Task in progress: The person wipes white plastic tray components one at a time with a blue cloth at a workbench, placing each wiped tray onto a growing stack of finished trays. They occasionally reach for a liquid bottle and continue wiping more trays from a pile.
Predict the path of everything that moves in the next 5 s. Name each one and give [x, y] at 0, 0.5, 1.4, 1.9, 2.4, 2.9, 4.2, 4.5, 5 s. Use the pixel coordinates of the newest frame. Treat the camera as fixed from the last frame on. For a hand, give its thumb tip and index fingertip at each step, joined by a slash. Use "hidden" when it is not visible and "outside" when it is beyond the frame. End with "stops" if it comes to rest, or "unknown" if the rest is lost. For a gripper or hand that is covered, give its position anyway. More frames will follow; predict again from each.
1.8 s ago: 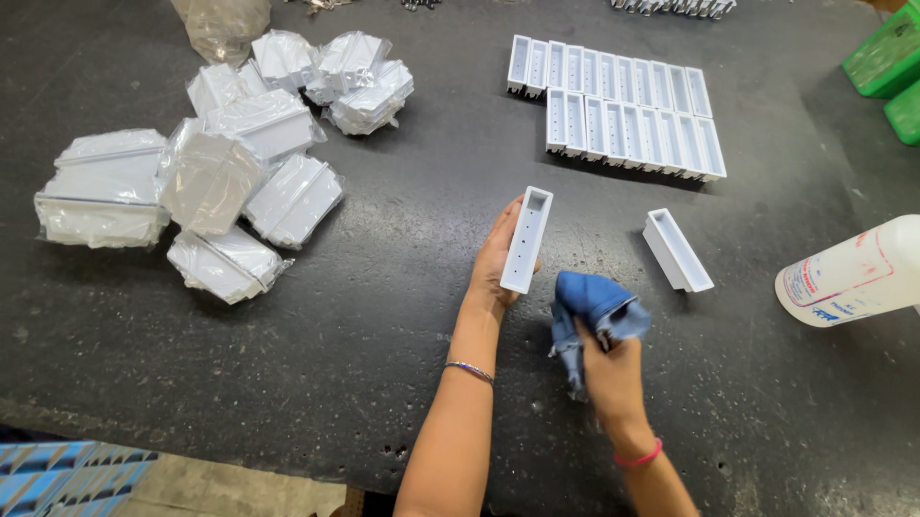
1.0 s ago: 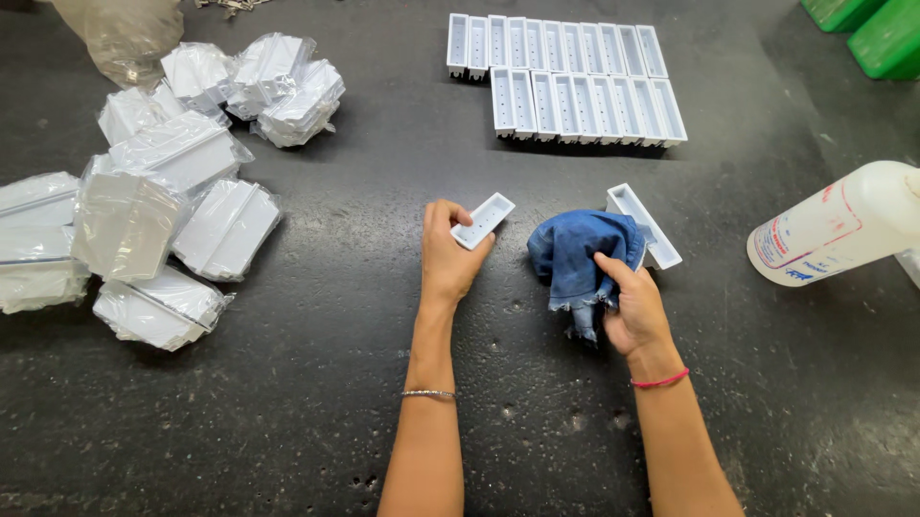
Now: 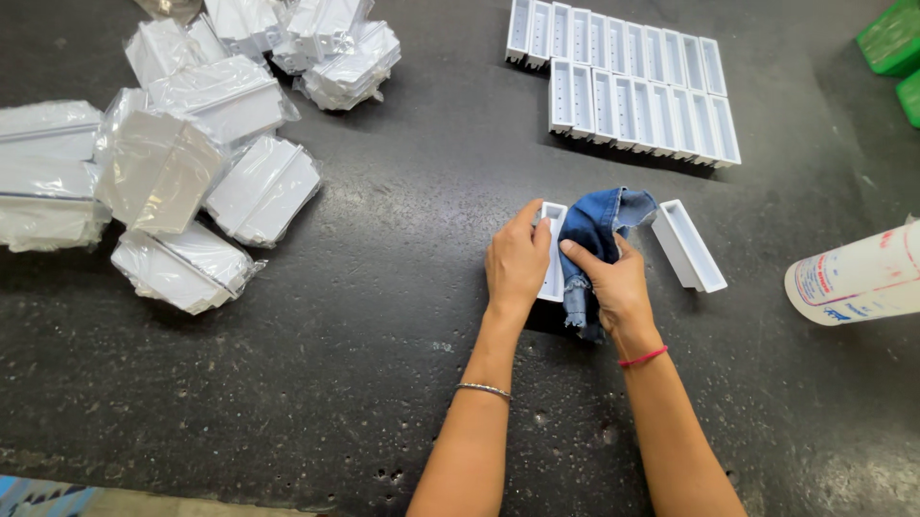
blue denim cloth: [598, 244] [601, 224] [595, 229] [592, 250] [588, 241] [614, 262] [586, 280] [591, 216] [586, 282]
right hand: [566, 245]/[571, 231] [568, 225]/[572, 218] [563, 231]/[565, 221] [560, 250]/[563, 239] [557, 241]/[560, 234] [590, 257]/[599, 239] [553, 283]/[559, 269] [559, 217]/[564, 210] [552, 287]/[557, 274]

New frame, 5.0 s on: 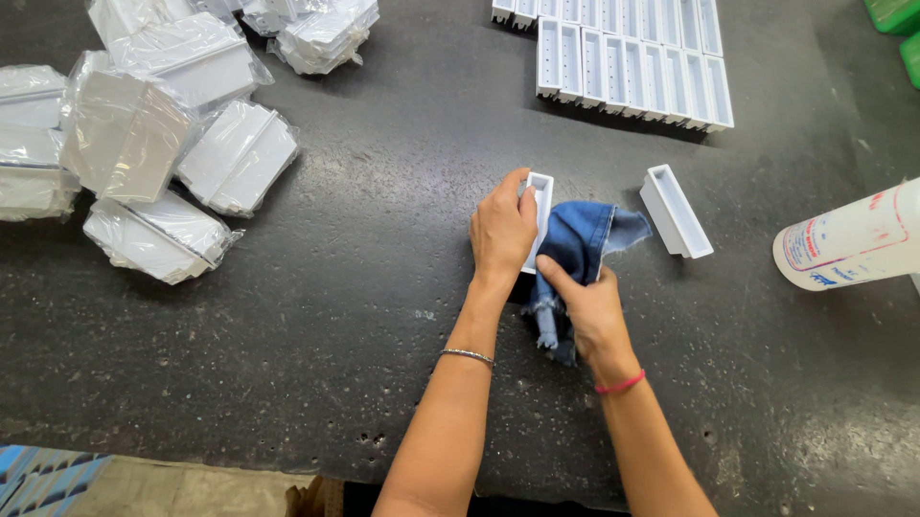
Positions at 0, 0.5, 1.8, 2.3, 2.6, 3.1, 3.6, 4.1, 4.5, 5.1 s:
white plastic tray: [535, 223] [534, 225] [510, 226] [510, 226] [510, 226] [511, 224] [529, 224] [548, 229] [539, 251] [545, 260]
blue denim cloth: [576, 253] [586, 202] [595, 225] [595, 222] [594, 219] [596, 217] [657, 271] [829, 327] [682, 313] [690, 320]
left hand: [529, 189]/[524, 170] [531, 192]/[525, 171] [544, 208]/[539, 213] [542, 208]/[540, 211] [543, 207]/[540, 211] [546, 208]/[542, 214] [534, 185]/[510, 179] [508, 207]/[501, 198] [506, 210]/[509, 200] [509, 215]/[513, 206]
right hand: [542, 258]/[548, 245] [548, 205]/[557, 197] [562, 228]/[571, 212] [564, 227]/[572, 212] [563, 225]/[570, 213] [565, 223]/[574, 211] [648, 273]/[656, 254] [812, 307]/[841, 289] [671, 314]/[676, 296] [681, 319]/[684, 302]

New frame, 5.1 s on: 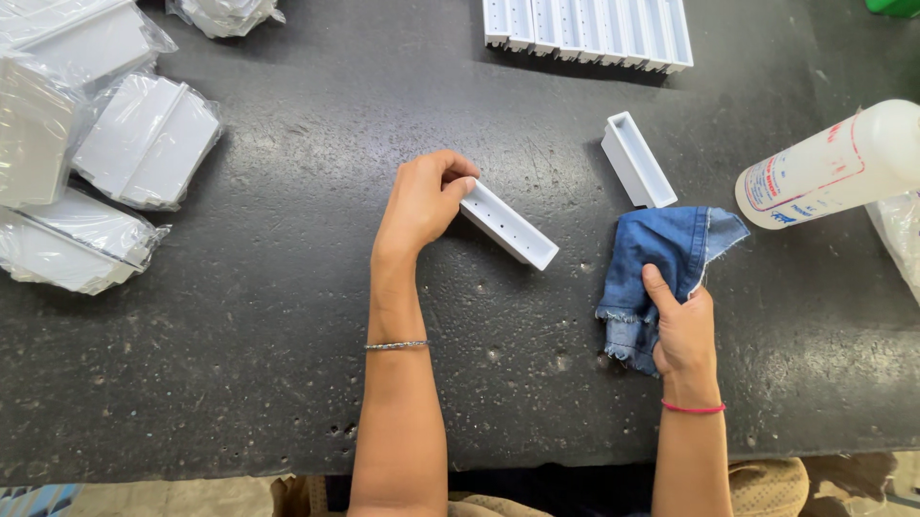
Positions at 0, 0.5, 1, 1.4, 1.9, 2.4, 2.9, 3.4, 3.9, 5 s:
white plastic tray: [506, 224] [529, 245] stops
blue denim cloth: [657, 270] [659, 277] [646, 305] [601, 292] [571, 332] [673, 333] [671, 324] [714, 293] outside [854, 294]
white plastic liquid bottle: [831, 167] [831, 167] [831, 167] [831, 167] [831, 167] [831, 167] [831, 167] [831, 167] [833, 174] outside
left hand: [467, 179]/[471, 170] [533, 168]/[535, 148] [641, 248]/[639, 222] [595, 249]/[610, 204] [563, 287]/[592, 246] [666, 317]/[678, 273] [667, 333]/[685, 269] [677, 331]/[691, 290] [653, 266]/[673, 214] [424, 129]/[416, 112]
right hand: [648, 269]/[651, 252] [664, 273]/[657, 256] [707, 289]/[688, 277] [642, 298]/[647, 278] [627, 327]/[707, 255] [721, 298]/[684, 289] [696, 308]/[704, 280] [704, 283]/[717, 259] outside outside

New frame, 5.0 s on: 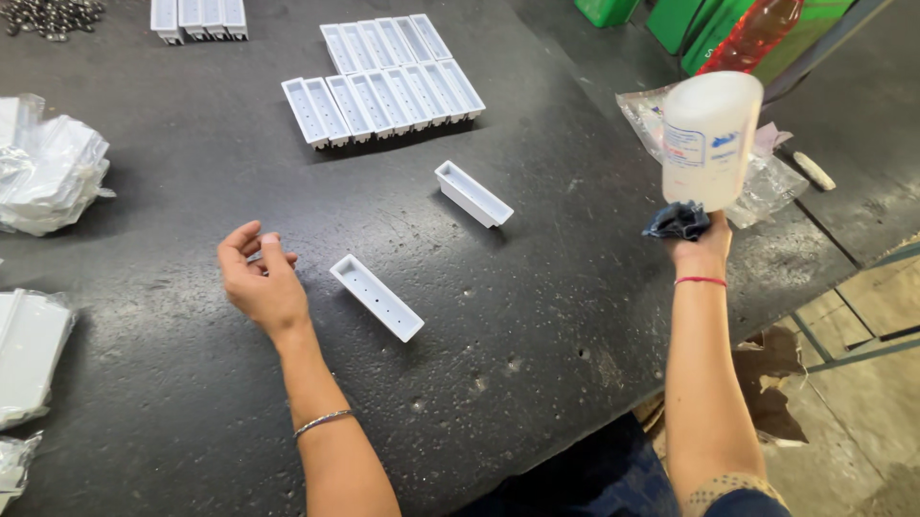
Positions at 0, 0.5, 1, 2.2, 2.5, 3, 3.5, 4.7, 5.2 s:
white plastic tray: [377, 299] [377, 299] [377, 299] [399, 306] [403, 305] [408, 303] [402, 302] [411, 302] [411, 301]
blue denim cloth: [677, 223] [653, 223] [610, 223] [493, 345] [481, 350] [489, 333] [489, 326] [409, 250] [470, 314]
white plastic liquid bottle: [709, 144] [672, 157] [621, 175] stops
left hand: [269, 236]/[257, 225] [315, 226]/[314, 228] [401, 247]/[384, 233] [401, 248]/[392, 215] [401, 247]/[392, 214] [401, 246]/[391, 213] [366, 212]/[371, 194] [367, 215]/[345, 190] [367, 213]/[342, 187]

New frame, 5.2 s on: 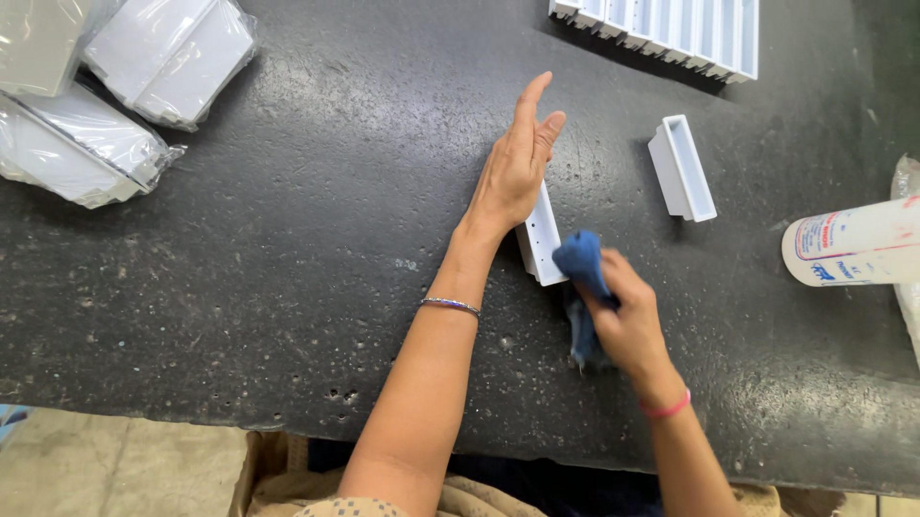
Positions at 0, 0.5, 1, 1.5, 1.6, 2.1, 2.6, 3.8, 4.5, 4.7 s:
white plastic tray: [540, 233] [541, 232] [533, 228] [530, 228] [530, 228] [521, 239] [528, 205] [527, 212] [488, 150] [460, 142]
blue denim cloth: [582, 280] [563, 172] [577, 291] [623, 275] [632, 247] [564, 230] [595, 202] [571, 186] [498, 221] [499, 226]
left hand: [560, 117]/[545, 71] [559, 119]/[543, 66] [557, 118]/[541, 69] [477, 79]/[482, 57] [494, 98]/[490, 79] [497, 226]/[512, 181] [531, 139]/[545, 158] [519, 136]/[522, 161] [448, 80]/[463, 108] [413, 63]/[445, 95]
right hand: [579, 283]/[572, 257] [557, 198]/[551, 172] [574, 293]/[569, 267] [614, 266]/[610, 252] [622, 240]/[619, 225] [558, 217]/[559, 194] [596, 193]/[602, 175] [560, 208]/[577, 177] [497, 253]/[498, 218] [502, 255]/[497, 220]

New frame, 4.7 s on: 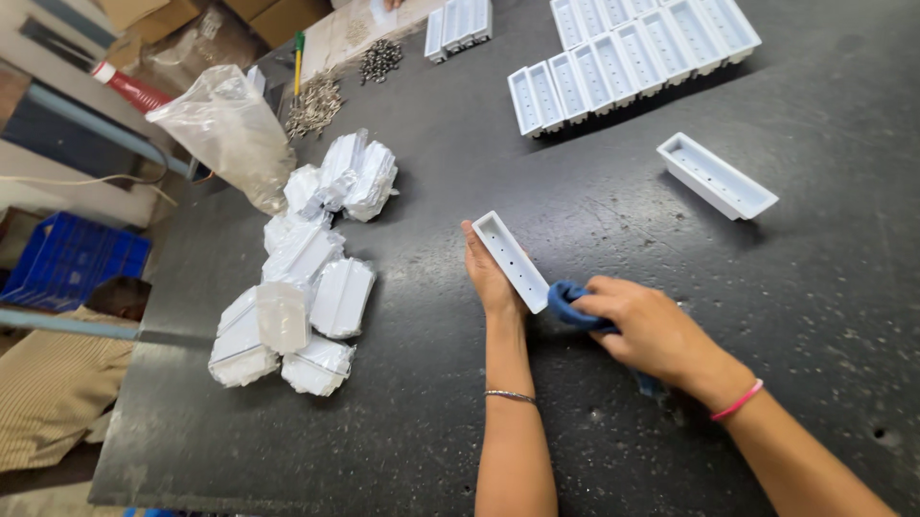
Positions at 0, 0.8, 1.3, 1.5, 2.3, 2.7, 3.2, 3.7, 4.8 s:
white plastic tray: [510, 261] [505, 267] [513, 258] [517, 257] [471, 219] [494, 135] [503, 112] stops
white plastic tray: [716, 177] [716, 177] [716, 177] [716, 177] [716, 177] [716, 177] [716, 177] [702, 173] [576, 267]
blue denim cloth: [578, 307] [643, 249] [643, 245] [641, 244] [636, 246] [623, 244] [692, 206] [822, 177] [710, 204]
left hand: [462, 229]/[498, 231] [463, 229]/[506, 221] [462, 229]/[499, 229] [466, 228]/[500, 224] [472, 237]/[444, 227] [512, 159]/[486, 148] [528, 163]/[507, 144] [735, 179]/[649, 158] [541, 223]/[548, 212]
right hand: [594, 331]/[573, 303] [641, 260]/[642, 239] [642, 257]/[643, 238] [640, 258]/[641, 238] [633, 255]/[635, 233] [621, 255]/[623, 236] [692, 203]/[700, 192] [828, 156]/[844, 138] [698, 201]/[700, 184]

